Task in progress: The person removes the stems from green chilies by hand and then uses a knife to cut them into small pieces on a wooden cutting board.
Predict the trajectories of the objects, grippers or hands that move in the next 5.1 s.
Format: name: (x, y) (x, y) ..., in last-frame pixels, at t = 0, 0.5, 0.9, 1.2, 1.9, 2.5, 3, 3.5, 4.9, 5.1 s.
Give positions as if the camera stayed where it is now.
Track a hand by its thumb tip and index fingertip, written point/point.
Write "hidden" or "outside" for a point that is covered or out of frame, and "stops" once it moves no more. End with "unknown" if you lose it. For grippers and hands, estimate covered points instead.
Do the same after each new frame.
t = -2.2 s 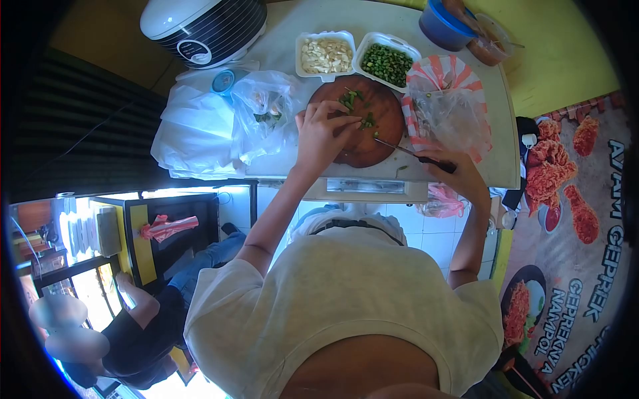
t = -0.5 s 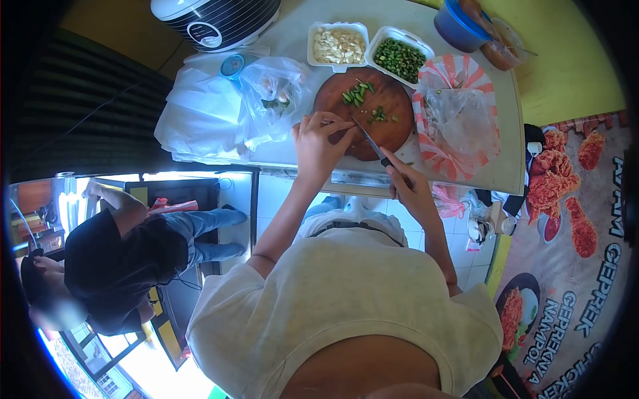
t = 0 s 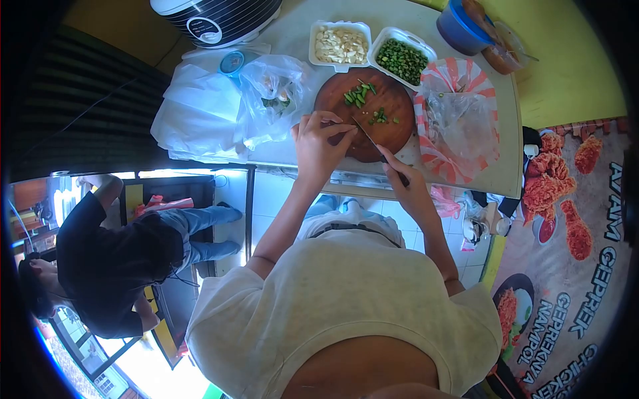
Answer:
small knife with black handle: (380, 152) (399, 134) (411, 137) (409, 141) (378, 153) (373, 144) (375, 152) (368, 142) (386, 138) (384, 141)
small green chili: (357, 127) (373, 114) hidden hidden hidden hidden hidden hidden hidden hidden
left hand: (351, 134)/(349, 129) (366, 120)/(364, 114) (371, 84)/(369, 75) (372, 88)/(366, 83) (347, 134)/(343, 129) (344, 138)/(342, 129) (345, 136)/(342, 128) (344, 134)/(342, 128) (366, 88)/(362, 83) (365, 88)/(361, 84)
right hand: (384, 170)/(379, 150) (409, 149)/(403, 129) (421, 152)/(415, 133) (418, 158)/(412, 139) (384, 170)/(379, 149) (380, 161)/(375, 141) (380, 170)/(376, 148) (373, 156)/(368, 133) (397, 157)/(388, 135) (393, 159)/(385, 138)

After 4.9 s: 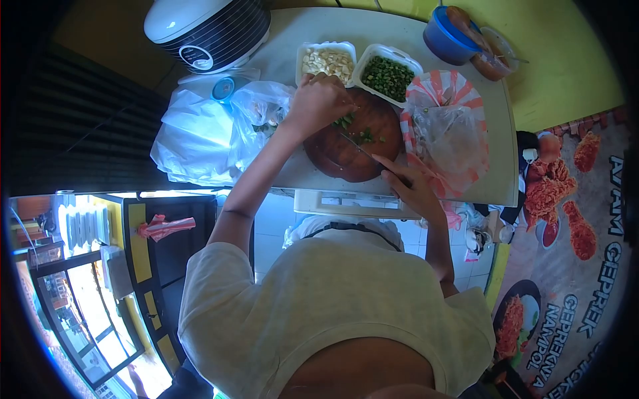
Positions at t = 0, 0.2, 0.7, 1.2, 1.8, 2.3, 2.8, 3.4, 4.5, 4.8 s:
small knife with black handle: (372, 158) (370, 160) (366, 166) (365, 170) (365, 172) (359, 162) (383, 153) (387, 166) (360, 175) (359, 158)
small green chili: hidden hidden (353, 98) (343, 144) (342, 143) (342, 144) (345, 132) hidden hidden hidden
left hand: (350, 109)/(347, 104) (350, 109)/(346, 105) (350, 94)/(343, 92) (335, 152)/(335, 145) (334, 152)/(333, 146) (334, 153)/(332, 146) (339, 140)/(339, 132) (353, 112)/(349, 107) (334, 158)/(333, 153) (333, 156)/(332, 149)
right hand: (383, 176)/(375, 155) (380, 178)/(371, 158) (375, 182)/(366, 162) (372, 186)/(367, 165) (371, 190)/(366, 170) (365, 177)/(361, 158) (390, 173)/(386, 152) (393, 183)/(390, 163) (364, 190)/(360, 169) (366, 174)/(361, 152)

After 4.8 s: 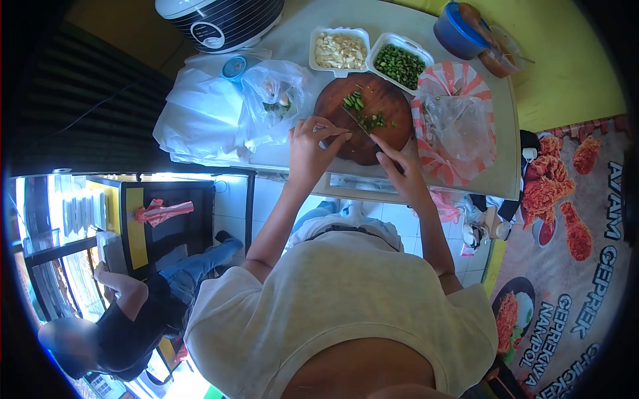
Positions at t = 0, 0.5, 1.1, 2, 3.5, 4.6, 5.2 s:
small knife with black handle: (372, 140) (402, 139) (399, 154) (374, 159) (396, 145) (395, 144) (375, 156)
small green chili: (352, 132) (360, 110) hidden hidden hidden hidden hidden
small green chili: hidden hidden (366, 107) (352, 133) hidden hidden hidden
small green chili: hidden hidden hidden hidden hidden (360, 119) (350, 129)
left hand: (346, 138)/(345, 131) (352, 112)/(352, 105) (358, 104)/(359, 99) (342, 139)/(340, 132) (348, 101)/(355, 98) (353, 122)/(352, 116) (338, 135)/(338, 131)
right hand: (379, 156)/(374, 134) (408, 158)/(405, 137) (404, 170)/(401, 150) (379, 176)/(375, 156) (401, 163)/(399, 142) (398, 161)/(398, 140) (381, 173)/(376, 153)

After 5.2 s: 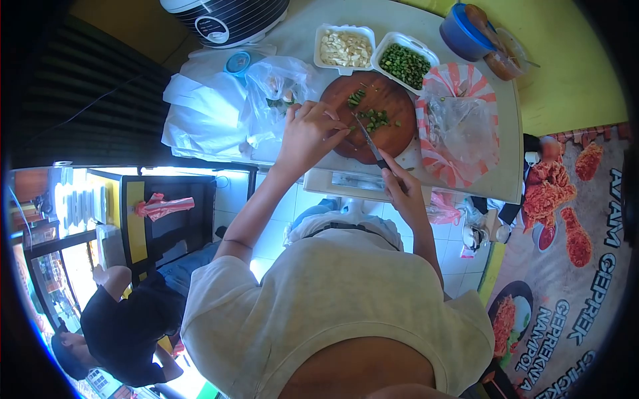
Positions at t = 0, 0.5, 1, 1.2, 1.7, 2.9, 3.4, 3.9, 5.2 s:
small knife with black handle: (378, 156) (371, 161) (368, 154) (372, 155) (382, 162) (376, 159) (378, 155) (376, 156) (397, 116)
left hand: (342, 133)/(341, 129) (340, 136)/(339, 132) (339, 137)/(338, 131) (332, 130)/(330, 120) (344, 123)/(346, 115) (345, 134)/(346, 128) (345, 133)/(345, 128) (347, 135)/(345, 129) (362, 91)/(359, 86)
right hand: (384, 173)/(379, 152) (375, 175)/(372, 155) (374, 174)/(371, 151) (378, 171)/(372, 151) (385, 183)/(379, 161) (380, 177)/(377, 154) (381, 170)/(378, 147) (377, 175)/(375, 151) (404, 133)/(400, 111)

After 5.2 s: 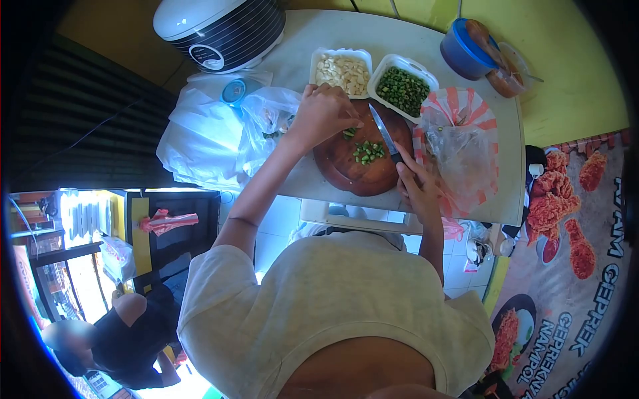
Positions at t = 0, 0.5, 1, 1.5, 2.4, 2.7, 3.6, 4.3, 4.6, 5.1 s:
small knife with black handle: (392, 149) (390, 149) (379, 163) (369, 186) (363, 188) (362, 184) (396, 164) (379, 176) (364, 186) (364, 181)
left hand: (357, 123)/(354, 117) (356, 125)/(350, 118) (345, 157)/(343, 154) (340, 162)/(338, 149) (342, 160)/(339, 153) (342, 160)/(339, 153) (338, 128)/(345, 123) (332, 136)/(334, 128) (332, 131)/(332, 126) (317, 145)/(316, 138)
right hand: (398, 167)/(395, 143) (395, 164)/(392, 142) (385, 181)/(384, 159) (373, 204)/(374, 181) (362, 208)/(364, 185) (362, 199)/(363, 176) (401, 181)/(399, 157) (385, 192)/(382, 170) (370, 202)/(364, 179) (368, 195)/(364, 173)

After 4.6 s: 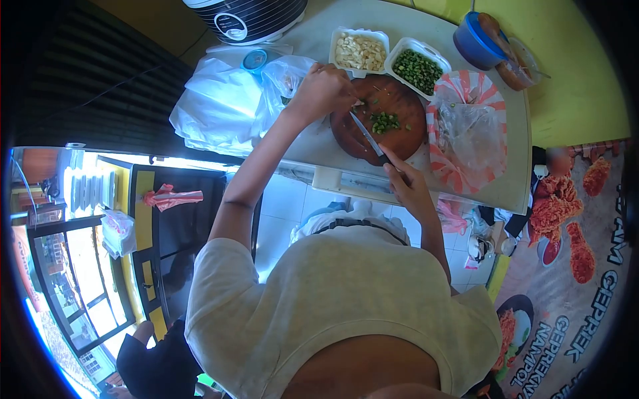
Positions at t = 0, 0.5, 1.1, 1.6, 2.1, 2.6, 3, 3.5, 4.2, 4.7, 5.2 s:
small knife with black handle: (379, 153) (380, 148) (387, 153) (393, 157) (394, 166) (384, 165) (383, 163) (384, 160) (383, 139) (393, 118) (388, 142)
small green chili: (357, 104) (348, 106) (368, 132) (370, 129) (369, 126) (369, 129) (367, 129) (365, 130) (363, 125) hidden hidden
left hand: (350, 100)/(350, 96) (336, 111)/(335, 106) (356, 136)/(355, 128) (359, 135)/(359, 128) (361, 129)/(363, 121) (359, 136)/(359, 129) (357, 136)/(357, 131) (357, 136)/(354, 130) (354, 132)/(353, 125) (353, 111)/(356, 103) (351, 129)/(349, 123)
right hand: (385, 168)/(380, 147) (383, 161)/(380, 142) (391, 168)/(389, 147) (397, 172)/(395, 151) (398, 183)/(396, 163) (388, 181)/(385, 160) (386, 180)/(385, 158) (390, 177)/(387, 154) (388, 155)/(385, 136) (398, 132)/(394, 112) (394, 158)/(388, 138)

